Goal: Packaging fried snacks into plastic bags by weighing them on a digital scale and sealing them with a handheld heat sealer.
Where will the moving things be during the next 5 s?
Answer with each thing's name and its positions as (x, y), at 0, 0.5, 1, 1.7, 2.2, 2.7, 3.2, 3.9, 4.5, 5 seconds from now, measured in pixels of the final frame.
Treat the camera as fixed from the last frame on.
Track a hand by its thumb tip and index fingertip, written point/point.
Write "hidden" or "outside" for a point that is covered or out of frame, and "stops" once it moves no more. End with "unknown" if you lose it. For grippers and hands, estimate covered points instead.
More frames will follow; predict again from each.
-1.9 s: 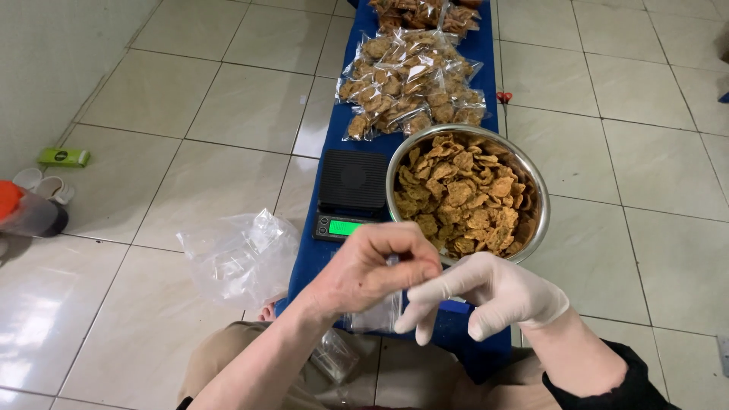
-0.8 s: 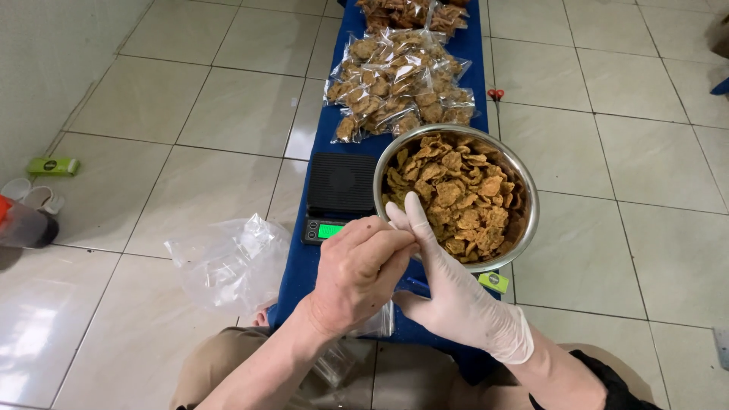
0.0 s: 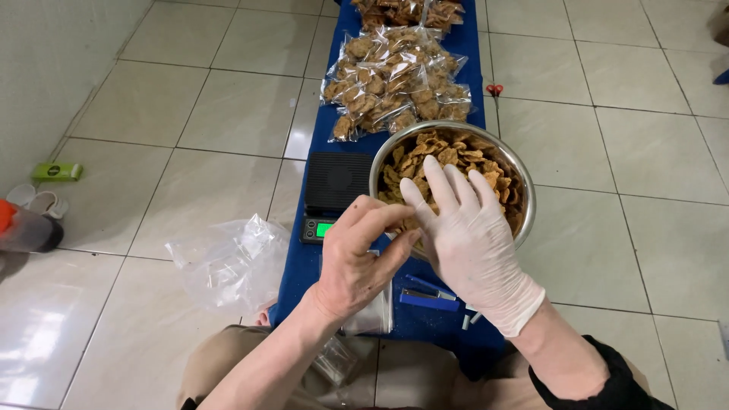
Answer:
left hand: (417, 231)/(411, 210) (423, 220)/(424, 224) (441, 244)/(441, 249) (413, 218)/(406, 223) (410, 209)/(419, 202) (405, 213)/(405, 215) (398, 214)/(400, 217) (395, 213)/(390, 228) (409, 238)/(411, 243) (408, 219)/(412, 211)
right hand: (418, 215)/(405, 180) (435, 222)/(406, 186) (422, 220)/(417, 187) (420, 257)/(396, 215) (412, 270)/(402, 197) (480, 261)/(425, 180) (473, 279)/(417, 190) (445, 307)/(403, 207) (418, 281)/(411, 207) (407, 273)/(397, 217)

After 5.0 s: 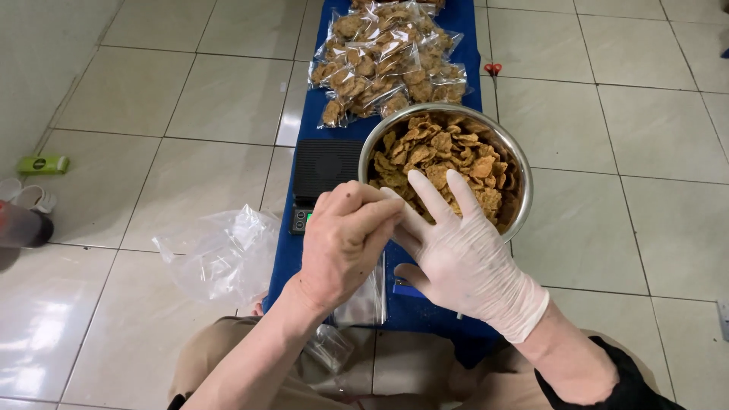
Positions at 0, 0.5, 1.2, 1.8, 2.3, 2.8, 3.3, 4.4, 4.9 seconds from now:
small clear plastic bag: hidden hidden hidden (354, 283) (354, 283) (354, 283) (357, 289) (347, 279) (372, 264)
left hand: (397, 212)/(401, 204) (398, 221)/(399, 227) (416, 239)/(413, 217) (342, 275)/(333, 277) (364, 312)/(350, 306) (362, 331)/(361, 295) (357, 310)/(350, 314) (327, 267)/(334, 270) (370, 279)/(364, 268)
right hand: (398, 267)/(386, 210) (406, 260)/(382, 221) (407, 249)/(398, 197) (482, 196)/(484, 199) (440, 222)/(446, 212) (439, 223)/(453, 222) (441, 230)/(452, 224) (437, 230)/(425, 211) (391, 249)/(385, 251)

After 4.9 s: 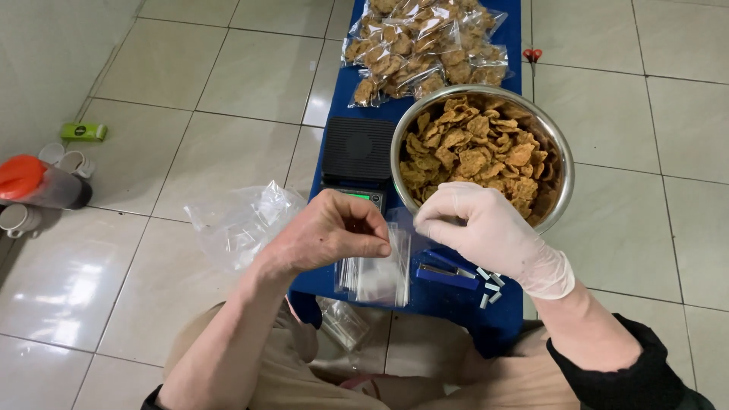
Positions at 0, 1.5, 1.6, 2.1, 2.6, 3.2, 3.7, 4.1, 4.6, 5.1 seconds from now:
small clear plastic bag: (401, 237) (426, 217) (420, 212) (375, 184) (370, 182) (380, 181) (401, 179) (412, 181) (419, 182) (425, 187)
left hand: (396, 253)/(391, 242) (419, 213)/(415, 219) (410, 203)/(410, 210) (366, 187)/(367, 193) (359, 186)/(362, 192) (374, 183)/(374, 185) (396, 178)/(394, 182) (405, 182)/(400, 185) (415, 181)/(407, 184) (423, 189)/(417, 192)
right hand: (419, 226)/(412, 227) (446, 195)/(439, 201) (445, 188)/(434, 188) (523, 155)/(514, 150) (514, 184)/(511, 187) (484, 180)/(466, 155) (464, 200)/(465, 196) (457, 206)/(460, 198) (448, 177)/(448, 164) (449, 185)/(445, 175)

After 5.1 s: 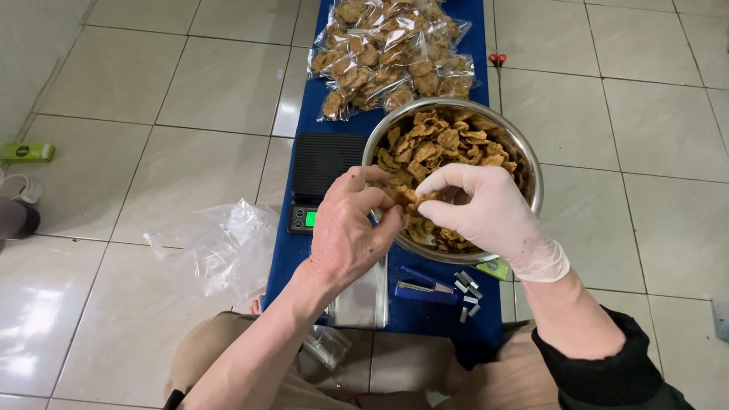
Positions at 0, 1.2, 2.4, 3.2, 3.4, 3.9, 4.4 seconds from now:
small clear plastic bag: (398, 210) (394, 212) (394, 223) (399, 229) (401, 228) (403, 219) (398, 221)
fried snack piece: (407, 198) (402, 201) (402, 202) (405, 204) (402, 210) (407, 214) (395, 218)
left hand: (396, 209)/(390, 214) (389, 208)/(384, 208) (408, 224)/(402, 195) (415, 222)/(407, 218) (413, 225)/(407, 215) (412, 241)/(418, 206) (413, 237)/(415, 213)
right hand: (422, 207)/(417, 196) (420, 209)/(410, 198) (413, 215)/(404, 180) (418, 211)/(413, 183) (413, 218)/(403, 192) (425, 216)/(414, 201) (422, 212)/(409, 208)

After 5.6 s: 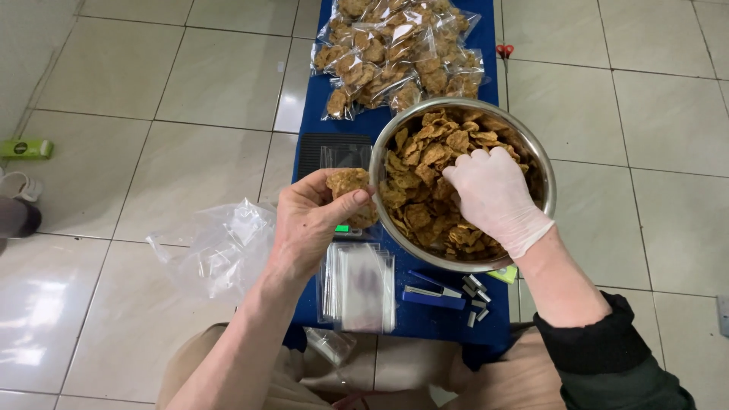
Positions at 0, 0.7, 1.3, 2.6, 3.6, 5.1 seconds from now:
small clear plastic bag: (351, 191) (364, 196) (371, 202) (421, 233) (410, 238) (384, 214)
fried snack piece: (350, 184) (363, 189) (371, 197) (414, 235) (405, 257) (375, 225)
fried snack piece: hidden hidden (491, 168) (429, 222) (416, 223) (386, 205)
left hand: (372, 191)/(363, 176) (388, 200)/(380, 181) (398, 211)/(390, 187) (430, 252)/(433, 212) (434, 235)/(431, 217) (396, 235)/(390, 199)
right hand: (462, 186)/(457, 179) (490, 189)/(478, 180) (503, 167)/(498, 152) (439, 216)/(437, 225) (422, 235)/(419, 227) (470, 199)/(459, 198)

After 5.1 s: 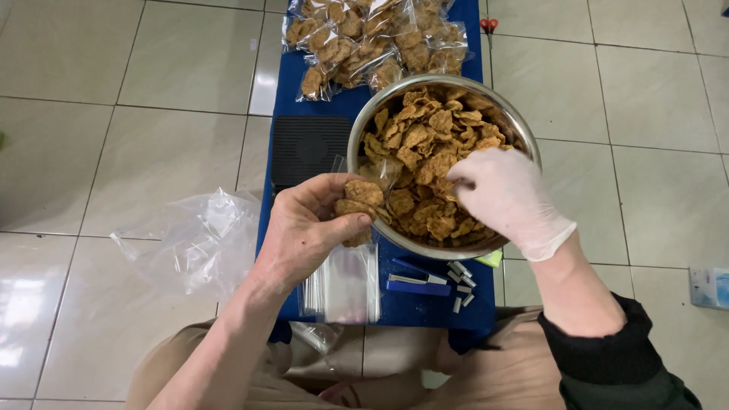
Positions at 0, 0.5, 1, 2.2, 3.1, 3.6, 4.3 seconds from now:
small clear plastic bag: (362, 203) (368, 199) (389, 218) (396, 240) (306, 170) (305, 142) (302, 155)
left hand: (375, 225)/(369, 185) (377, 223)/(374, 186) (387, 241)/(392, 198) (415, 242)/(418, 231) (279, 152)/(284, 153) (275, 134)/(273, 135) (263, 159)/(269, 159)
right hand: (454, 182)/(442, 181) (427, 207)/(429, 202) (450, 193)/(447, 203) (417, 228)/(405, 235) (439, 182)/(428, 149) (434, 193)/(427, 168) (439, 198)/(427, 180)

